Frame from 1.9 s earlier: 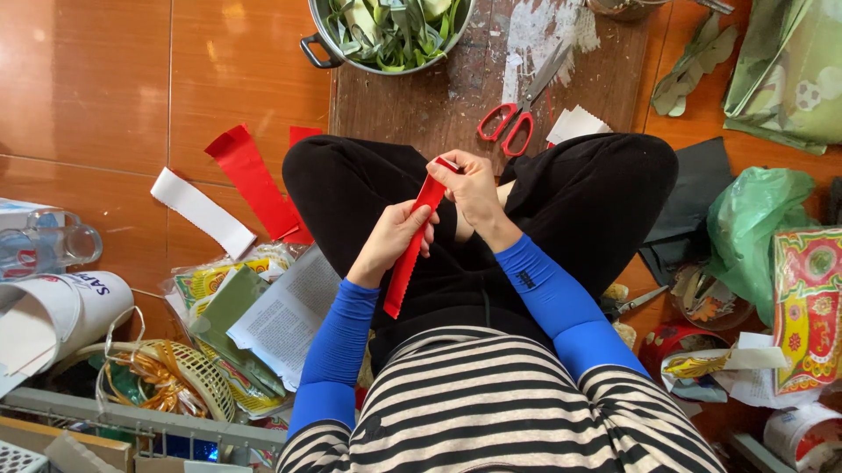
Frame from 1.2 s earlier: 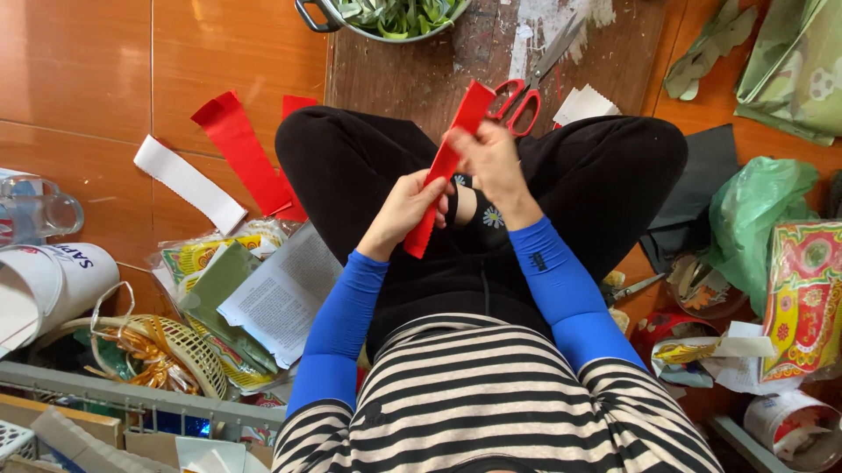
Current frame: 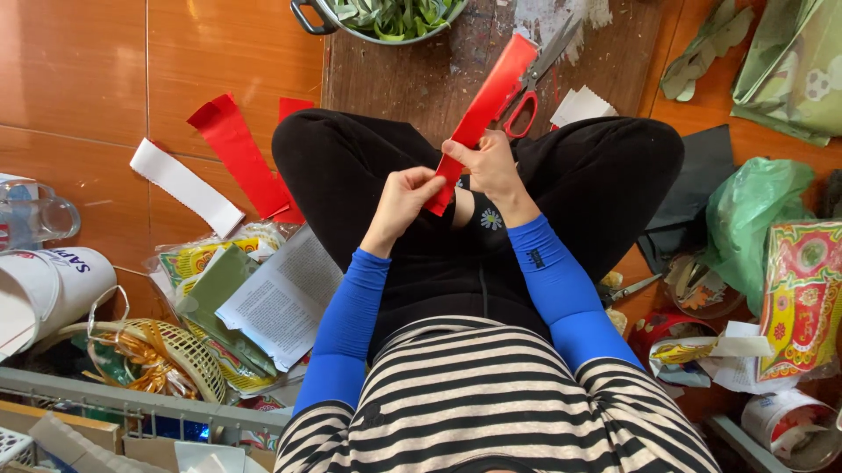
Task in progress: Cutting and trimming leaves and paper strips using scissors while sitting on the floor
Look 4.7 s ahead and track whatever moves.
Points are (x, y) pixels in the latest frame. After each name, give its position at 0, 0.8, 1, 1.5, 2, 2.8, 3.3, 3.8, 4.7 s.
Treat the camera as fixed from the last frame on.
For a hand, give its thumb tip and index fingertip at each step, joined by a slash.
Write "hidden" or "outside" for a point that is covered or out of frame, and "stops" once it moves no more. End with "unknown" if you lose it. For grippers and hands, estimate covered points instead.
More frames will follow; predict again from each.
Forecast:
red paper strip: (479, 121) (385, 72) (343, 85) (372, 86) (378, 85) (377, 75) (378, 76) (381, 76) (418, 94)
red-handled scissors: (530, 83) (530, 83) (530, 83) (539, 89) (460, 212) (445, 220) (419, 200) stops
left hand: (445, 178)/(446, 183) (401, 93)/(419, 91) (318, 49)/(330, 44) (339, 47)/(342, 51) (341, 51)/(351, 56) (346, 55)/(355, 36) (348, 49)/(378, 68) (354, 54)/(383, 78) (388, 59)/(408, 83)
right hand: (440, 146)/(450, 150) (420, 132)/(420, 119) (462, 147)/(470, 137) (543, 96)/(569, 78) (541, 220)/(475, 218) (513, 200)/(462, 225) (469, 193)/(434, 193) (455, 184)/(428, 194) (447, 172)/(433, 188)

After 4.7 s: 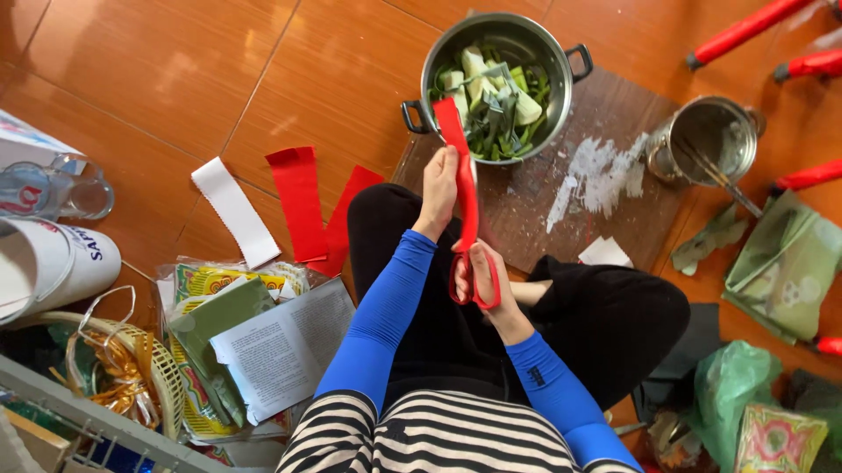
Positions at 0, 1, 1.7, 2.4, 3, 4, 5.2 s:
red paper strip: (464, 173) (477, 200) (486, 221) (490, 224) (489, 229) (522, 211) (408, 142)
red-handled scissors: (471, 247) (488, 234) (509, 218) (509, 222) (503, 223) (500, 242) (473, 149)
metal pot of green leaves: (496, 89) (496, 89) (496, 89) (496, 89) (496, 89) (496, 89) (478, 87)
left hand: (451, 141)/(459, 164) (474, 158)/(473, 163) (499, 186)/(487, 187) (501, 192)/(492, 194) (504, 195)/(492, 198) (513, 222)/(518, 216) (403, 128)/(416, 122)
right hand: (476, 240)/(457, 251) (498, 232)/(472, 248) (506, 228)/(487, 204) (506, 226)/(486, 247) (507, 223)/(488, 244) (497, 241)/(501, 225) (477, 163)/(477, 146)

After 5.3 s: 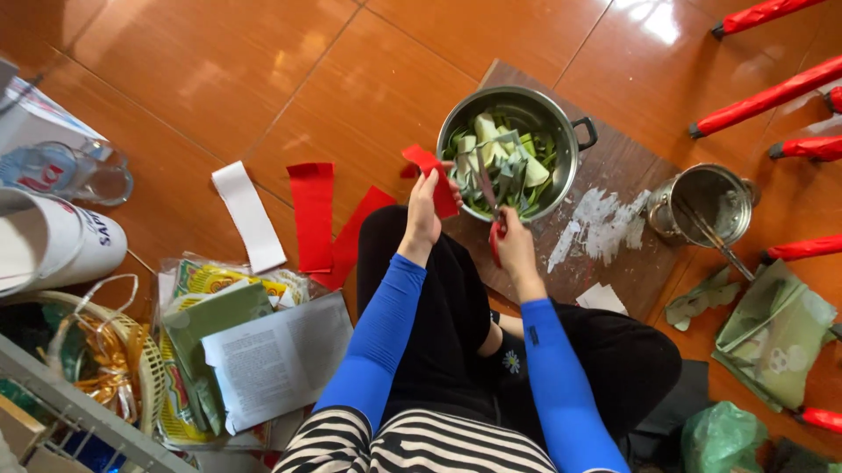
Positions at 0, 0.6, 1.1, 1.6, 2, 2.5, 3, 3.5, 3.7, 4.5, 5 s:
red paper strip: (435, 179) (473, 178) (485, 186) (487, 198) (492, 197) (490, 220) (491, 243) (492, 259) (494, 259) (504, 263) (510, 256)
red-handled scissors: (495, 210) (504, 292) (503, 281) (499, 281) (499, 286) (502, 289) (503, 288) (503, 289) (504, 288) (518, 288) (521, 283)
metal pot of green leaves: (508, 155) (525, 201) stops
left hand: (435, 167)/(448, 163) (466, 167)/(485, 161) (485, 183)/(504, 182) (485, 190)/(504, 193) (486, 183)/(504, 190) (485, 192)/(503, 197) (485, 191)/(503, 196) (485, 195)/(506, 198) (491, 194)/(511, 195) (517, 220)/(510, 225) (523, 227)/(516, 229)
right hand: (494, 226)/(497, 210) (489, 302)/(493, 283) (488, 285)/(490, 285) (486, 296)/(487, 290) (483, 288)/(485, 287) (487, 290)/(488, 294) (487, 287)/(489, 288) (484, 290)/(487, 291) (485, 289)/(489, 294) (502, 282)/(500, 281) (504, 277)/(505, 274)

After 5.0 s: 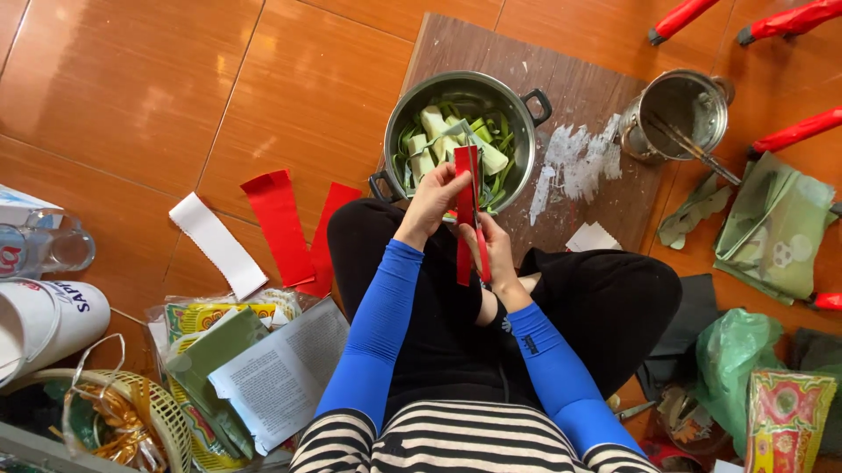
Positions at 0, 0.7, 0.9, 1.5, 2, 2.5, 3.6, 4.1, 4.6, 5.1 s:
red paper strip: (464, 204) (425, 140) (419, 141) (426, 146) (424, 153) (420, 156) (438, 167) (446, 171) (452, 180) (452, 177)
red-handled scissors: (478, 226) (479, 223) (480, 232) (465, 236) (462, 240) (460, 238) (460, 237) (465, 232) stops
left hand: (469, 171)/(464, 176) (418, 136)/(429, 137) (402, 128)/(415, 123) (406, 131)/(427, 133) (397, 133)/(425, 140) (401, 132)/(424, 139) (425, 141)/(425, 142) (437, 150)/(434, 150) (442, 154)/(441, 157) (445, 153)/(443, 155)
right hand: (458, 224)/(460, 222) (472, 230)/(460, 224) (473, 249)/(464, 239) (451, 243)/(455, 241) (448, 249)/(452, 244) (446, 250)/(453, 242) (445, 244)/(451, 238) (449, 242)/(454, 232) stops

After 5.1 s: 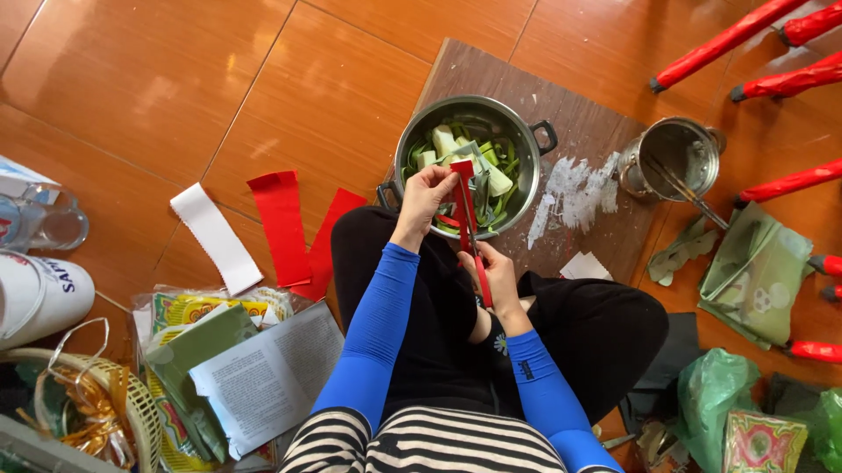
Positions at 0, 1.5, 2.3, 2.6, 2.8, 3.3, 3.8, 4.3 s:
red paper strip: (462, 197) (445, 200) (490, 318) (491, 305) (474, 297) (406, 269) (260, 163) (242, 201)
red-handled scissors: (475, 252) (509, 281) (534, 263) (576, 249) (574, 245) (537, 223) (388, 301) (391, 300)
left hand: (457, 173)/(455, 175) (446, 171)/(446, 173) (498, 292)/(498, 289) (462, 311)/(466, 302) (445, 303)/(444, 299) (400, 258)/(404, 256) (268, 160)/(268, 169) (292, 169)/(274, 153)
right hand: (458, 256)/(463, 248) (496, 289)/(493, 280) (506, 283)/(515, 265) (544, 263)/(559, 246) (545, 256)/(558, 242) (500, 241)/(521, 219) (387, 320)/(384, 296) (384, 314)/(388, 294)

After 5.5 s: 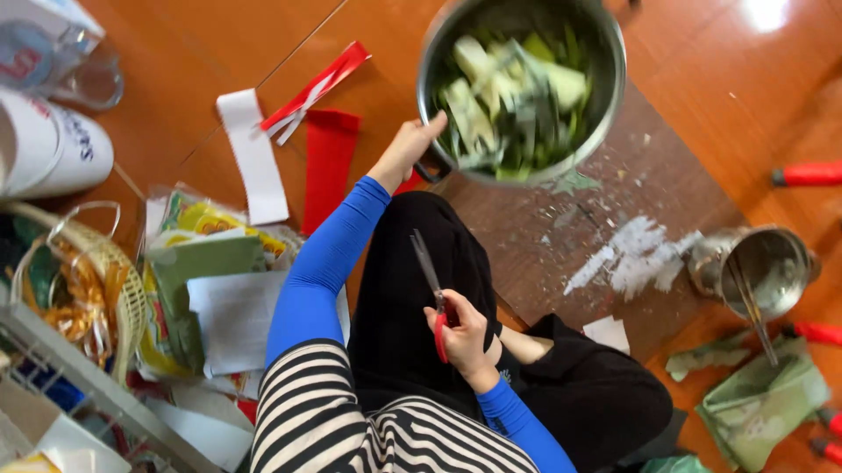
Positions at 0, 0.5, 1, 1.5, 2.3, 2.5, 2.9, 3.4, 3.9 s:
red-handled scissors: (438, 298) (438, 297) (436, 296) (432, 298) (493, 245) (538, 272) (564, 358) (495, 374) (481, 379)
metal pot of green leaves: (521, 87) (278, 15) (264, 18) outside outside hidden hidden hidden hidden
left hand: (442, 110)/(440, 127) (269, 48)/(285, 54) (260, 43)/(278, 52) (266, 40)/(271, 56) (282, 106)/(272, 83) (343, 132)/(348, 129) (369, 150)/(352, 160) (365, 137)/(345, 143) (375, 126)/(353, 127)
right hand: (426, 306)/(439, 293) (426, 299)/(435, 284) (425, 294)/(436, 276) (421, 291)/(436, 283) (500, 262)/(503, 256) (540, 285)/(547, 278) (564, 377)/(584, 378) (499, 391)/(500, 399) outside

